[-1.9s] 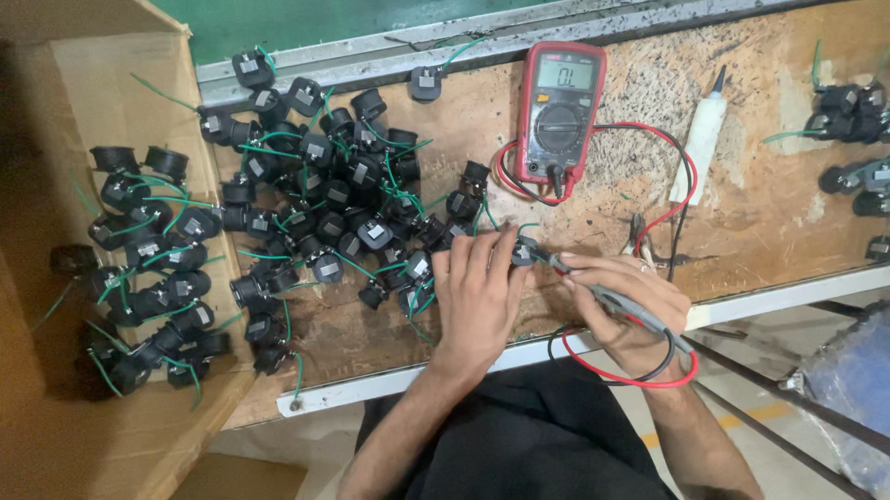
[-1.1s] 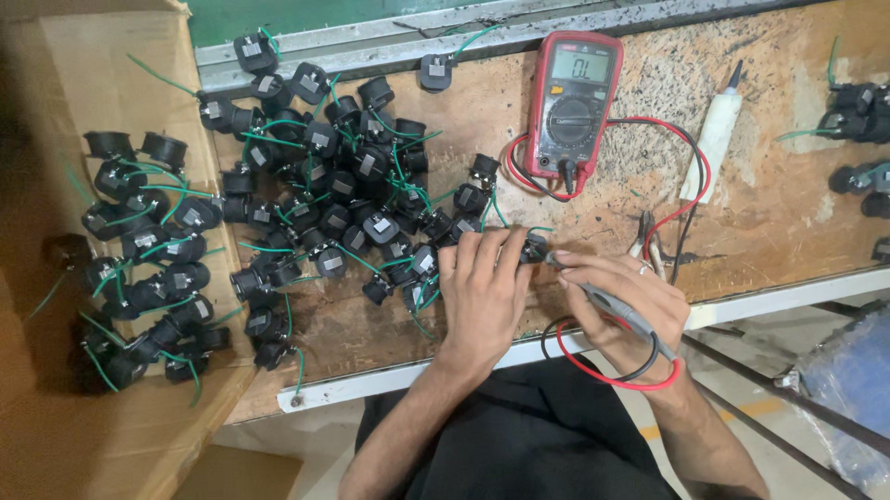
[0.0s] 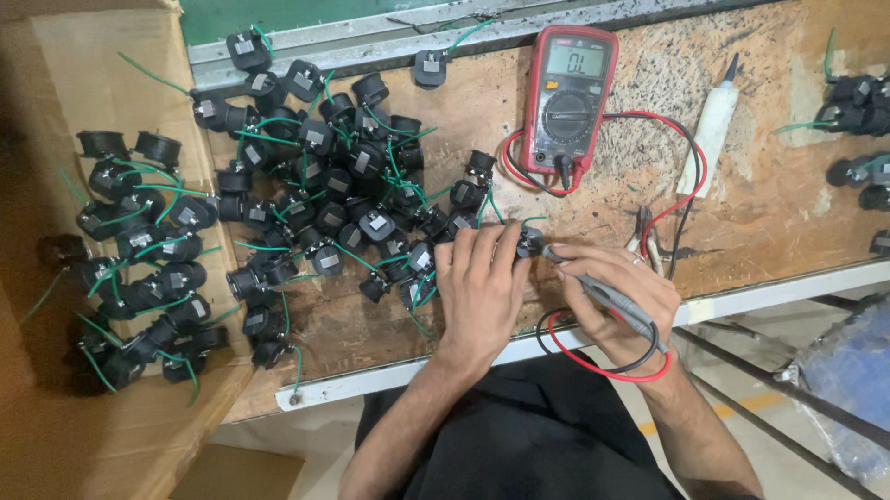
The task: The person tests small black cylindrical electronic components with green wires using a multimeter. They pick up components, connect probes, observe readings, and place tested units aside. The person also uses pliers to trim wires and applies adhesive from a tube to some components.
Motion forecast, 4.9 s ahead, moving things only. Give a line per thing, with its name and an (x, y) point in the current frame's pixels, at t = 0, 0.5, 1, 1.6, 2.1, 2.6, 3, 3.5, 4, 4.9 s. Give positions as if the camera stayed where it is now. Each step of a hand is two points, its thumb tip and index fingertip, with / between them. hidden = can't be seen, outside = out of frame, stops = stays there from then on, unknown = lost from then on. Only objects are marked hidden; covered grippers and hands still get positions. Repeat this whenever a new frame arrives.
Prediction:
pair of grey test probes with red and black leads: (606, 294) (614, 290) (650, 271) (747, 386) (693, 336) (645, 293) (607, 305) (603, 309) stops
left hand: (525, 263)/(515, 222) (531, 261)/(517, 223) (548, 288)/(549, 266) (569, 404)/(569, 398) (499, 335)/(490, 323) (535, 264)/(515, 226) (539, 274)/(519, 252) (535, 277)/(518, 252) (534, 274)/(516, 255) (561, 125)/(529, 97)
right hand: (564, 270)/(568, 259) (570, 268)/(576, 260) (612, 266)/(627, 254) (685, 391)/(709, 386) (780, 382)/(818, 391) (600, 267)/(612, 259) (566, 275)/(576, 271) (563, 275)/(572, 270) stops

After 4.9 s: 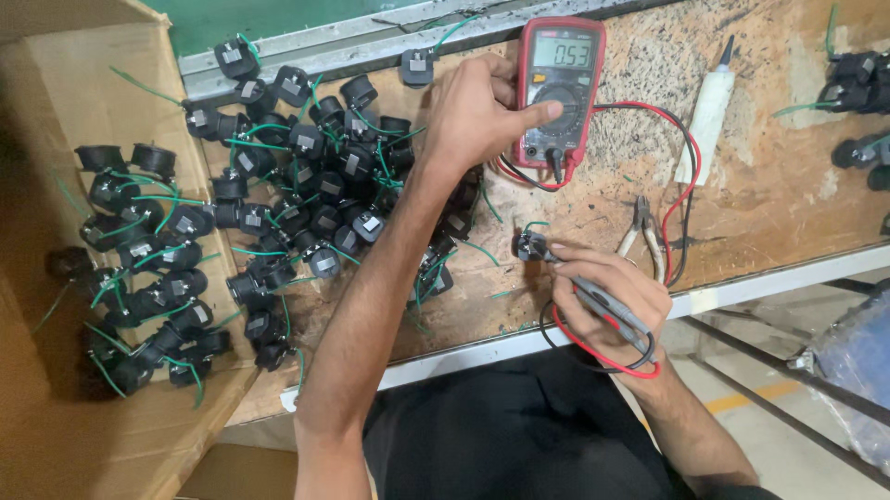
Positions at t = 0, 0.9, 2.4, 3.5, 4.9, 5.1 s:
pair of grey test probes with red and black leads: (601, 300) (603, 297) (669, 279) (600, 299) (618, 280) (624, 284)
black cylindrical component with green wire: (528, 246) (528, 246) (574, 212) stops
black cylindrical component with green wire: hidden hidden (538, 200) (525, 247) (557, 190) (557, 190)
black cylindrical component with green wire: hidden hidden hidden (467, 224) (481, 223) (484, 234)
left hand: (556, 118)/(523, 90) (558, 114)/(513, 85) (543, 221)/(524, 192) (524, 268)/(510, 235) (530, 254)/(508, 229) (521, 293)/(500, 282)
right hand: (560, 271)/(566, 262) (563, 268)/(566, 260) (623, 240)/(640, 244) (554, 270)/(559, 261) (580, 256)/(583, 238) (584, 259)/(588, 243)

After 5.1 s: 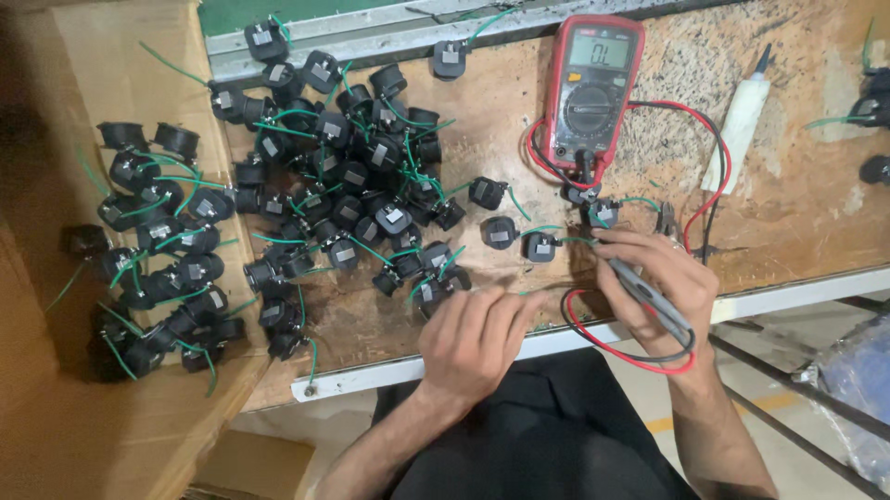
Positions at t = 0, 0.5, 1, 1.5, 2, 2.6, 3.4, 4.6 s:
pair of grey test probes with red and black leads: (641, 290) (655, 298) (635, 318) (635, 316) (636, 315) (630, 324) (668, 316) (647, 321)
black cylindrical component with green wire: (540, 246) (550, 259) (551, 262) (551, 260) (551, 260) (551, 256) (581, 215) (581, 215)
black cylindrical component with green wire: (499, 232) (499, 232) (499, 232) (499, 232) (499, 232) (509, 235) (550, 262) (556, 265)
left hand: (536, 294)/(516, 283) (545, 279)/(534, 241) (546, 285)/(535, 248) (545, 283)/(537, 247) (535, 287)/(528, 252) (503, 289)/(521, 228) (543, 283)/(548, 245) (545, 287)/(542, 246)
right hand: (601, 263)/(607, 247) (614, 270)/(618, 261) (585, 288)/(584, 275) (579, 290)/(582, 274) (581, 287)/(583, 271) (569, 307)/(568, 291) (609, 286)/(618, 274) (587, 290)/(592, 278)

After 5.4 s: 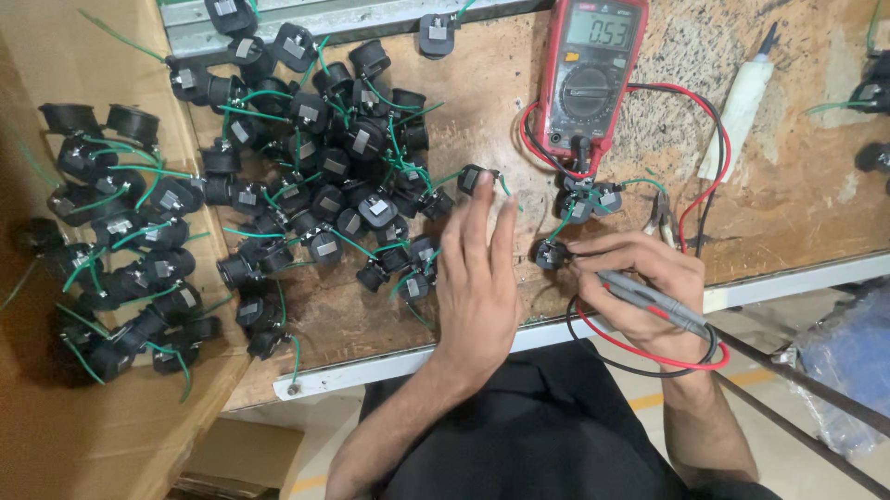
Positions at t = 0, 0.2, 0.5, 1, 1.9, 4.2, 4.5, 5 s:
red digital multimeter: (590, 75) (590, 75) (590, 75) (590, 75) (590, 75) outside stops
black cylindrical component with green wire: (606, 199) (606, 199) (606, 199) (606, 199) (606, 199) (606, 199) (606, 199) (511, 218)
black cylindrical component with green wire: (577, 182) (577, 182) (577, 182) (577, 182) (577, 182) (577, 182) (577, 182) (478, 184)
black cylindrical component with green wire: (573, 206) (573, 206) (573, 206) (573, 206) (573, 206) (573, 206) (573, 206) (485, 218)
black cylindrical component with green wire: (551, 254) (551, 254) (549, 253) (572, 235) (572, 235) (572, 235) (572, 235) (494, 250)
black cylindrical component with green wire: (476, 181) (483, 188) (495, 223) (539, 248) (540, 246) (532, 226) (532, 226) (463, 241)
black cylindrical component with green wire: hidden hidden hidden hidden (445, 291) (445, 291) (445, 291) (445, 268)
left hand: (500, 263)/(507, 203) (483, 242)/(498, 179) (515, 259)/(517, 209) (532, 269)/(533, 237) (529, 267)/(533, 227) (455, 344)/(449, 347) (418, 336)/(381, 297) (433, 288)/(404, 253)
right hand: (579, 270)/(586, 259) (577, 271)/(587, 261) (571, 300)/(571, 284) (579, 287)/(585, 271) (572, 272)/(572, 258) outside (604, 265)/(644, 192) (498, 274)/(499, 195)

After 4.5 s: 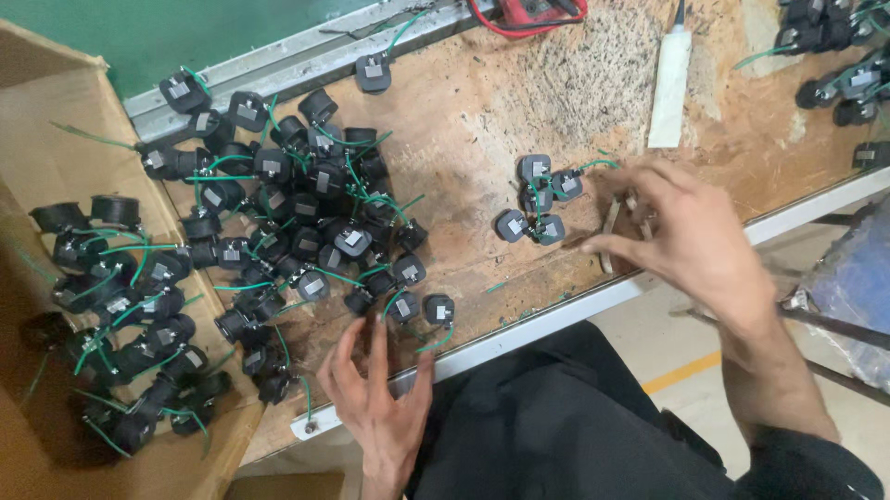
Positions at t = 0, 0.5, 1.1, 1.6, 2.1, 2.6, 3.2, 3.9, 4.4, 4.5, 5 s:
black cylindrical component with green wire: (566, 183) (484, 221) (527, 225) (540, 262) hidden hidden hidden (558, 299) (559, 295) (567, 292) hidden
black cylindrical component with green wire: (535, 169) (445, 198) (461, 188) stops
black cylindrical component with green wire: (535, 199) (460, 227) (484, 211) (484, 211) (484, 211) (484, 211) (485, 215) (505, 299) (506, 300) (510, 300) (580, 263)
black cylindrical component with green wire: (548, 229) (478, 255) (503, 238) (503, 238) (513, 240) (581, 256) (561, 273) (537, 294) (541, 290) (550, 289) (597, 263)
black cylindrical component with green wire: (512, 225) (447, 253) (458, 233) stops
black cylindrical component with green wire: (438, 308) (432, 282) (441, 259) stops
left hand: (427, 354)/(383, 323) (431, 304)/(395, 277) (446, 327)/(413, 295) (478, 334)/(469, 323) (484, 337)/(476, 329) (465, 328)/(460, 317) (465, 327)/(458, 317) (500, 316)/(479, 267) (507, 316)/(490, 280) (505, 320)/(493, 280) (443, 327)/(429, 313)
right hand: (587, 248)/(607, 171) (488, 278)/(471, 203) (530, 251)/(529, 206) (559, 293)/(544, 229) (513, 263)/(516, 217) (596, 283)/(562, 244) (492, 238)/(494, 199) (522, 321)/(495, 278) (522, 324)/(507, 266) (525, 327)/(512, 278) (559, 292)/(560, 248)

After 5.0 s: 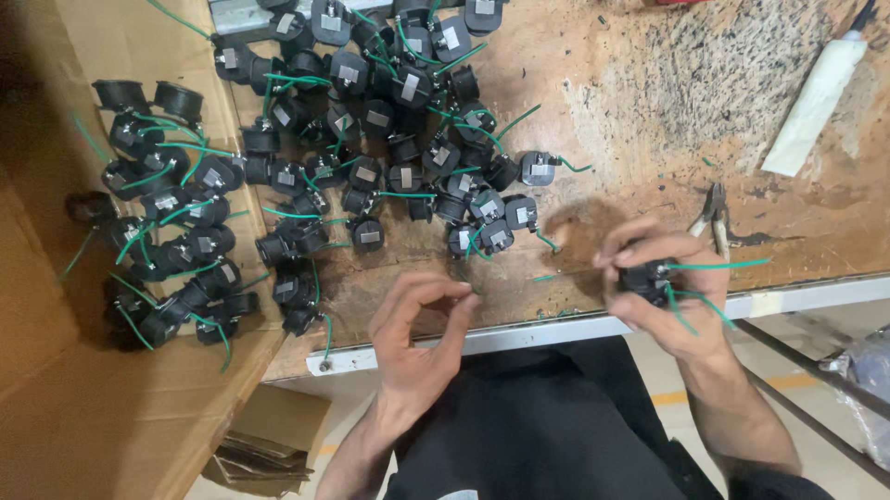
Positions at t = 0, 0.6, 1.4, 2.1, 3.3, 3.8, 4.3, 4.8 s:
black cylindrical component with green wire: (640, 278) (679, 228) hidden hidden hidden hidden hidden hidden
black cylindrical component with green wire: (659, 282) (687, 249) hidden hidden hidden hidden hidden hidden
black cylindrical component with green wire: (520, 212) (520, 212) (544, 260) (546, 320) (586, 299) hidden hidden hidden
black cylindrical component with green wire: (496, 236) (496, 236) (496, 236) (496, 236) (501, 258) (553, 305) (568, 312) (549, 314)
left hand: (471, 300)/(462, 283) (505, 285)/(500, 276) (517, 315)/(516, 299) (551, 348)/(540, 296) (522, 292)/(502, 285) (588, 342)/(550, 321) (549, 327)/(544, 307) (531, 321)/(522, 305)
right hand: (605, 299)/(621, 254) (622, 221)/(649, 183) (571, 262)/(560, 235) (566, 356)/(550, 303) (581, 332)/(605, 311) (558, 335)/(569, 284) (558, 334)/(567, 287) (543, 335)/(549, 294)

